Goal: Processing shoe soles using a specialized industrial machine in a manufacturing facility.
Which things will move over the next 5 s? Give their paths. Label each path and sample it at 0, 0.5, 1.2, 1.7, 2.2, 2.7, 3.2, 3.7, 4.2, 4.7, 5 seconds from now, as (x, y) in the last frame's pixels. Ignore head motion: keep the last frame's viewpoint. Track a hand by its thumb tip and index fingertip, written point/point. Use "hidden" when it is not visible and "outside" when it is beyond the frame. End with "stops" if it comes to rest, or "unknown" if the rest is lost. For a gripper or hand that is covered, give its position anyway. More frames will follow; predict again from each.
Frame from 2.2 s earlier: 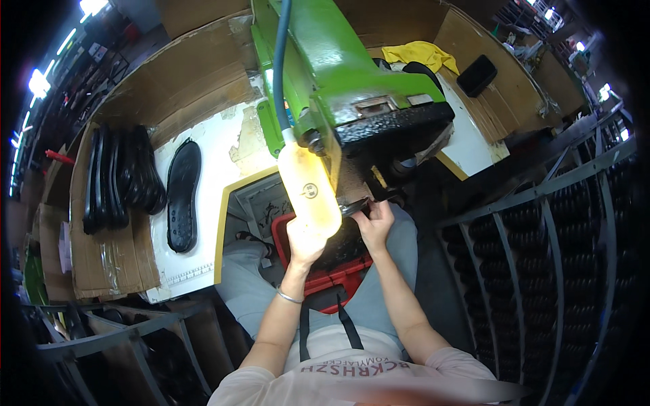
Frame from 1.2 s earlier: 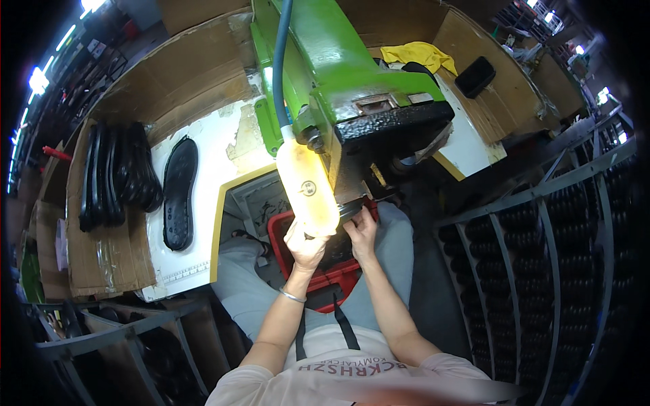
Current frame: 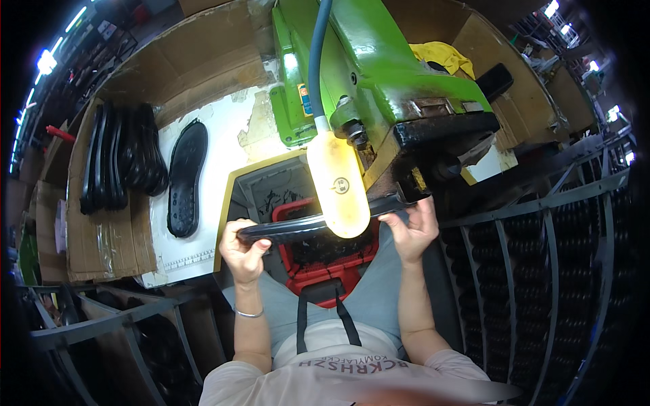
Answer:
black rubber shoe sole: (323, 221) (329, 216) (378, 203) (304, 221) (353, 210) (389, 209) (311, 220) (372, 241) (455, 125) (455, 93) (455, 93)
black rubber shoe sole: (187, 179) (187, 179) (187, 179) (187, 179) (187, 179) (187, 179) (187, 179) (187, 179) (185, 172) (213, 199) (348, 235)
left hand: (269, 238)/(249, 229) (294, 235)/(269, 222) (318, 223)/(287, 215) (260, 244)/(242, 239) (343, 219)/(326, 207) (355, 229)/(332, 210) (242, 245)/(264, 224) (377, 258)/(372, 246) (181, 215)/(174, 211) (222, 251)/(208, 257) (306, 266)/(290, 251)
right hand: (377, 214)/(409, 184) (389, 212)/(425, 193) (417, 199)/(449, 181) (346, 220)/(378, 200) (355, 209)/(367, 188) (429, 203)/(444, 200) (378, 207)/(392, 189) (395, 223)/(375, 210) (469, 171)/(474, 141) (455, 134)/(470, 125) (409, 214)/(413, 183)

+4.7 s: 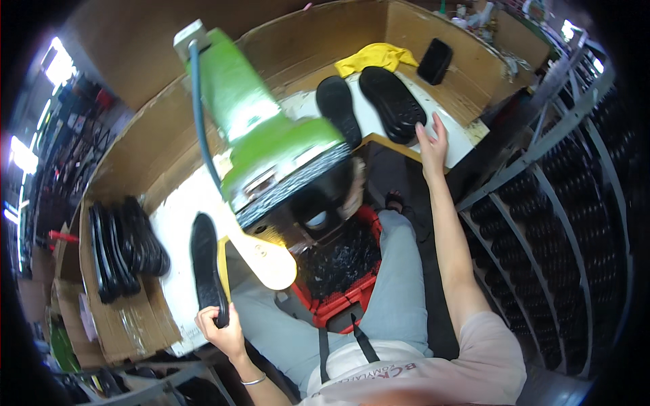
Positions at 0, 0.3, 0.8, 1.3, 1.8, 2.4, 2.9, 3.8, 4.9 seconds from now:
black rubber shoe sole: (207, 266) (328, 270) (339, 258) (367, 287) (358, 270) (341, 239) (290, 264) (344, 232) (295, 262)
left hand: (232, 307)/(220, 315) (304, 305)/(284, 295) (305, 300)/(284, 293) (354, 323)/(335, 321) (311, 306)/(288, 299) (310, 272)/(285, 264) (248, 296)/(240, 283) (336, 246)/(324, 237) (269, 281)/(253, 278)
right hand: (418, 130)/(431, 115) (389, 229)/(388, 195) (397, 190)/(400, 182) (363, 83)/(370, 77) (370, 96)/(373, 97) (390, 207)/(414, 169) (336, 244)/(371, 195) (348, 234)/(354, 213) (364, 235)/(381, 198)

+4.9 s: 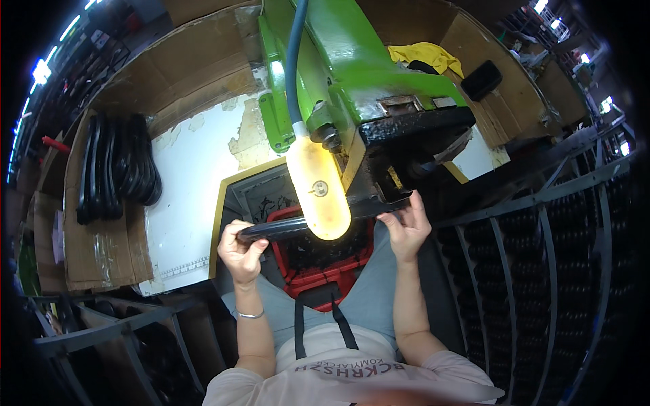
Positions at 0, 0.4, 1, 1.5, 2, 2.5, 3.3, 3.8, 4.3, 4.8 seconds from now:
black rubber shoe sole: (307, 222) (320, 220) (319, 219) (306, 219) (344, 213) (360, 211) (336, 248) (333, 251) (399, 124) hidden
left hand: (267, 238)/(251, 231) (285, 239)/(267, 235) (307, 226)/(283, 227) (294, 230)/(280, 219) (343, 220)/(326, 208) (309, 234)/(289, 216) (322, 284)/(321, 284) (321, 284)/(322, 283) (255, 240)/(256, 233) (107, 183)/(84, 182)
right hand: (376, 214)/(402, 183) (369, 219)/(397, 194) (391, 208)/(416, 181) (346, 209)/(361, 195) (361, 209)/(365, 192) (409, 202)/(432, 196) (349, 257)/(352, 257) (382, 240)/(380, 231) (417, 167)/(413, 150) (356, 147)/(358, 137)

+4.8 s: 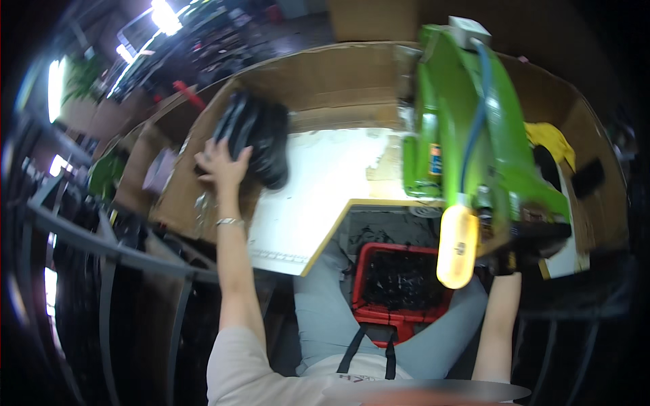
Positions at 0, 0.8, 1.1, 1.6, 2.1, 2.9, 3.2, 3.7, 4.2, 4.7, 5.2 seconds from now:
black rubber shoe sole: (225, 127) (232, 173) (215, 200) (435, 278) (469, 276) (420, 269) (416, 269) (466, 275) (453, 274) (466, 272) (456, 276)
left hand: (247, 151)/(224, 139) (249, 215)/(232, 203) (217, 239)/(210, 237) (386, 289)/(384, 272) (429, 290)/(424, 266) (386, 278)/(380, 253) (370, 276)/(363, 254) (430, 273)/(435, 267) (445, 281)/(438, 268) (443, 284)/(435, 261) (385, 270)/(372, 257)
right hand: (478, 214)/(482, 205) (489, 272)/(489, 266) (478, 286)/(479, 281) (480, 279)/(514, 255) (505, 279)/(533, 258) (473, 275)/(509, 255) (454, 277)/(492, 259) (442, 276)/(474, 265) (457, 282)/(468, 267) (493, 287)/(512, 278) (479, 286)/(511, 270)

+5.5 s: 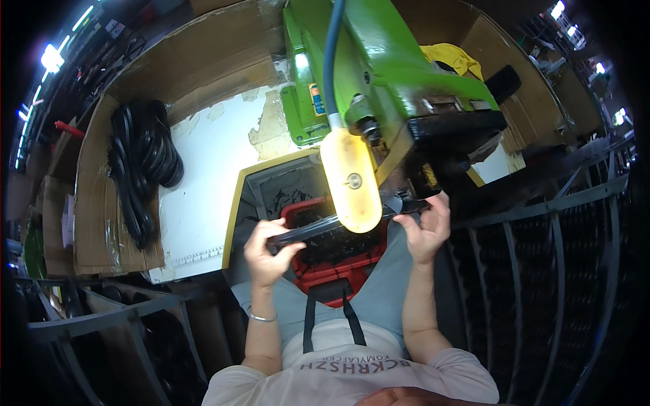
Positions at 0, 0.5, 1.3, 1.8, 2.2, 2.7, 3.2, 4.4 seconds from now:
black rubber shoe sole: (337, 222) (395, 201) (341, 227) (367, 235) (370, 239) (397, 214) (397, 195) (377, 209)
left hand: (304, 240)/(284, 234) (347, 215)/(332, 212) (302, 240)/(291, 230) (321, 222)/(325, 222) (324, 221)/(325, 221) (349, 231)/(329, 216) (361, 212)/(340, 197) (339, 221)/(332, 211)
right hand: (395, 215)/(426, 195) (439, 200)/(466, 183) (381, 227)/(410, 194) (400, 247)/(430, 213) (397, 252)/(425, 219) (460, 222)/(482, 195) (449, 189)/(471, 164) (355, 220)/(384, 193)

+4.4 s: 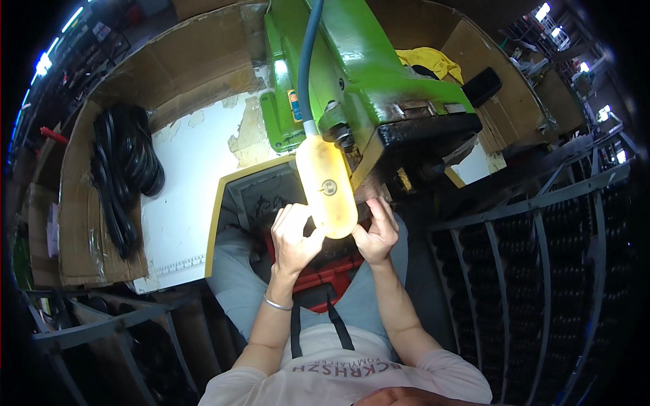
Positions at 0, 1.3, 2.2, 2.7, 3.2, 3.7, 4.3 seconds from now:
black rubber shoe sole: (361, 213) (366, 211) (363, 212) (360, 210) (377, 253) (394, 88) hidden
black rubber shoe sole: hidden hidden hidden hidden (115, 210) (116, 192) (290, 239)
left hand: (323, 226)/(316, 216) (313, 212)/(306, 202) (349, 229)/(329, 209) (299, 237)/(279, 217) (324, 269)/(326, 260) (129, 246)/(114, 240) (240, 284)/(227, 269)
right hand: (339, 224)/(368, 196) (352, 228)/(378, 203) (387, 210)/(396, 199) (394, 205)/(425, 189) (388, 257)/(390, 220) (398, 104)/(403, 88) (376, 215)/(374, 188)

